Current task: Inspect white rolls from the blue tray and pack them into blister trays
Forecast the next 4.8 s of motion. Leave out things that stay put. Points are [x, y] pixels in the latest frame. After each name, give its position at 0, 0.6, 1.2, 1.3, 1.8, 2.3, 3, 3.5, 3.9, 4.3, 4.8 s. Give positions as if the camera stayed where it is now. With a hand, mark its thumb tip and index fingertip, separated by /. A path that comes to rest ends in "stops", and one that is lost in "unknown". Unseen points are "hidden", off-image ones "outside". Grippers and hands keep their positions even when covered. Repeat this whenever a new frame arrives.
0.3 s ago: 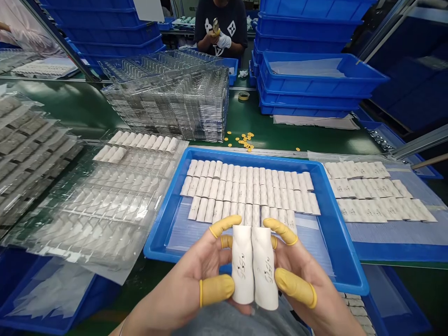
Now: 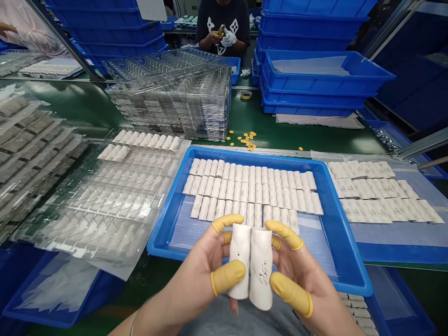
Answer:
white quilted roll: [239, 261] [241, 267] [233, 249] [235, 252] [241, 262] [244, 258] [246, 263] stops
white quilted roll: [261, 268] [264, 270] [251, 272] [254, 273] [262, 265] [266, 264] [269, 263] [266, 265] [267, 270] [269, 267] [267, 264]
left hand: [246, 268]/[244, 220] [248, 335]/[240, 219] [241, 247]/[239, 218] [234, 237]/[241, 217] [240, 272]/[241, 221] [239, 260]/[241, 216] [238, 263]/[241, 216] [244, 283]/[239, 217] [248, 285]/[243, 219] [242, 273]/[243, 218] [240, 260]/[244, 219]
right hand: [276, 273]/[269, 223] [281, 282]/[269, 223] [260, 285]/[256, 238] [264, 284]/[259, 233] [275, 273]/[266, 218] [281, 265]/[269, 218] [286, 260]/[274, 218] [267, 305]/[265, 223] [279, 260]/[267, 226] [279, 268]/[266, 220] [281, 268]/[266, 221]

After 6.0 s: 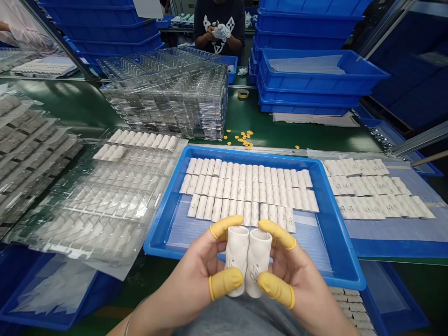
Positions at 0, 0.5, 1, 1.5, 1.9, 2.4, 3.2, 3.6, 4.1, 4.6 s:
white quilted roll: [237, 259] [242, 265] [244, 273] [245, 275] [223, 246] [239, 243] [240, 262] stops
white quilted roll: [258, 262] [268, 269] [271, 274] [271, 275] [277, 256] [262, 244] [260, 264] [260, 264] [261, 260] [261, 259]
left hand: [239, 273]/[240, 221] [239, 272]/[250, 248] [246, 284]/[258, 261] [248, 286]/[259, 260] [229, 255]/[227, 234] [243, 251]/[243, 224] [238, 279]/[235, 223] [239, 276]/[236, 220] [242, 282]/[237, 221] [238, 271]/[238, 219]
right hand: [261, 273]/[261, 224] [255, 270]/[262, 251] [257, 273]/[263, 255] [257, 273]/[260, 256] [272, 264]/[281, 250] [263, 254]/[273, 236] [268, 279]/[265, 223] [269, 274]/[265, 223] [272, 272]/[267, 221] [276, 258]/[267, 220]

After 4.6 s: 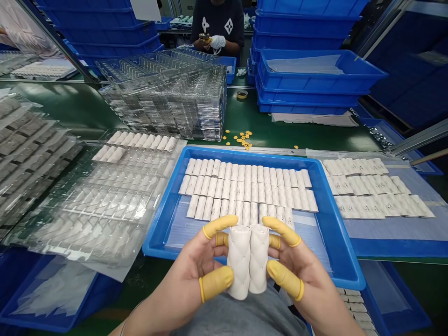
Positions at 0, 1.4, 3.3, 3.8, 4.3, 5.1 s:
white quilted roll: [239, 261] [236, 251] hidden hidden [123, 155] [123, 155]
white quilted roll: [258, 259] [256, 255] hidden hidden hidden [129, 155]
white quilted roll: [280, 215] [280, 215] [280, 215] [280, 215] [263, 207] [222, 246]
white quilted roll: [289, 217] [289, 217] hidden hidden [286, 212] [248, 247]
left hand: [234, 271]/[235, 220] [233, 256]/[236, 219] [131, 146]/[126, 144] [141, 151]/[136, 147] [154, 160]/[152, 151] [235, 243]/[232, 214]
right hand: [273, 258]/[264, 220] [257, 263]/[254, 229] unknown

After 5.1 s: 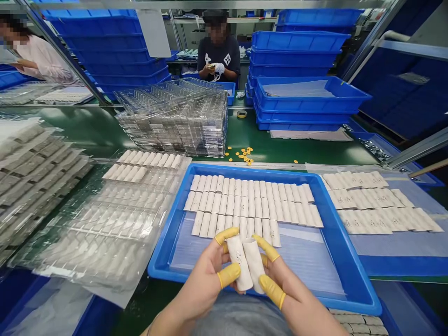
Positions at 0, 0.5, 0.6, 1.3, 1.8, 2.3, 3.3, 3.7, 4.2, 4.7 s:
white quilted roll: [239, 262] [248, 272] [248, 273] [242, 275] [226, 250] [249, 270] [247, 270] [245, 268] [238, 266] [242, 265]
white quilted roll: [255, 266] [264, 273] [264, 271] [265, 277] [265, 297] [270, 267] [269, 276] [266, 274] [259, 273] [260, 270]
left hand: [243, 262]/[237, 232] [246, 283]/[245, 236] [246, 286]/[245, 237] [241, 285]/[240, 241] [227, 249]/[216, 231] [246, 280]/[240, 249] [235, 264]/[244, 235] [244, 272]/[246, 234] [251, 283]/[244, 236] [243, 272]/[239, 227]
right hand: [260, 269]/[250, 236] [267, 318]/[255, 239] [268, 307]/[257, 239] [274, 309]/[262, 236] [280, 331]/[265, 247] [279, 287]/[277, 225] [280, 264]/[267, 231] [278, 268]/[265, 230] [265, 277]/[260, 231] [271, 271]/[262, 230]

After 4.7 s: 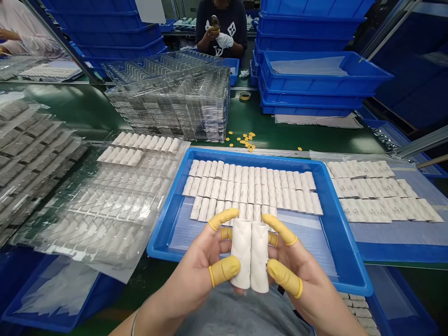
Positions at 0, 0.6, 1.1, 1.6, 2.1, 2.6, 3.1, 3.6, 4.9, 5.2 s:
white quilted roll: [241, 254] [245, 257] [246, 256] [241, 257] [241, 257] [244, 259] [237, 259] [241, 256] [247, 276] [219, 251]
white quilted roll: [260, 257] [264, 257] [267, 259] [262, 260] [262, 261] [262, 251] [256, 259] [261, 256] [273, 273] [279, 264]
left hand: [241, 259]/[239, 213] [241, 263]/[241, 217] [241, 261]/[239, 214] [237, 263]/[238, 216] [237, 260]/[238, 216] [238, 257]/[238, 215] [236, 253]/[239, 221] [238, 257]/[241, 215] [250, 278]/[262, 261] [238, 260]/[235, 244]
right hand: [271, 258]/[263, 217] [271, 268]/[264, 218] [273, 261]/[267, 218] [274, 261]/[265, 221] [274, 261]/[273, 232] [273, 252]/[266, 224] [269, 266]/[265, 223] [271, 253]/[263, 218] [259, 271]/[262, 250] [269, 269]/[275, 253]

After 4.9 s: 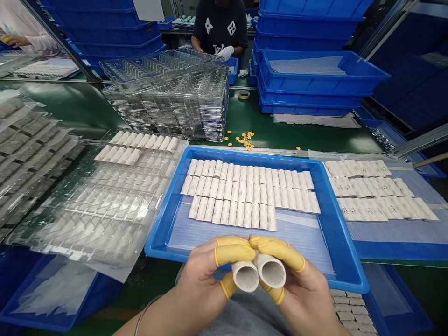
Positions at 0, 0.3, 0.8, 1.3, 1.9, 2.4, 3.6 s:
white quilted roll: [244, 273] [217, 249] [237, 239] [240, 260] [240, 264] stops
white quilted roll: [270, 271] [276, 262] [264, 251] [260, 263] stops
left hand: [247, 276]/[259, 259] [236, 259]/[233, 242] [240, 240]/[231, 239] [238, 262]/[231, 215] [239, 278]/[235, 221] [240, 282]/[236, 223] [231, 264]/[233, 220]
right hand: [256, 269]/[259, 248] [266, 267]/[272, 251] [267, 263]/[277, 245] [271, 267]/[269, 222] [271, 276]/[264, 223] [270, 284]/[266, 225] [277, 264]/[269, 225]

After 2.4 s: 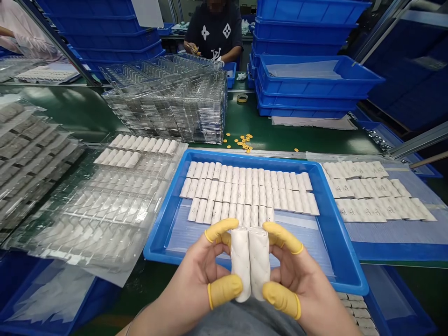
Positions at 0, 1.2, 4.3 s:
left hand: [238, 283]/[234, 225] [229, 265]/[231, 222] [143, 153]/[139, 150]
right hand: [267, 285]/[264, 226] [274, 265]/[267, 226] unknown

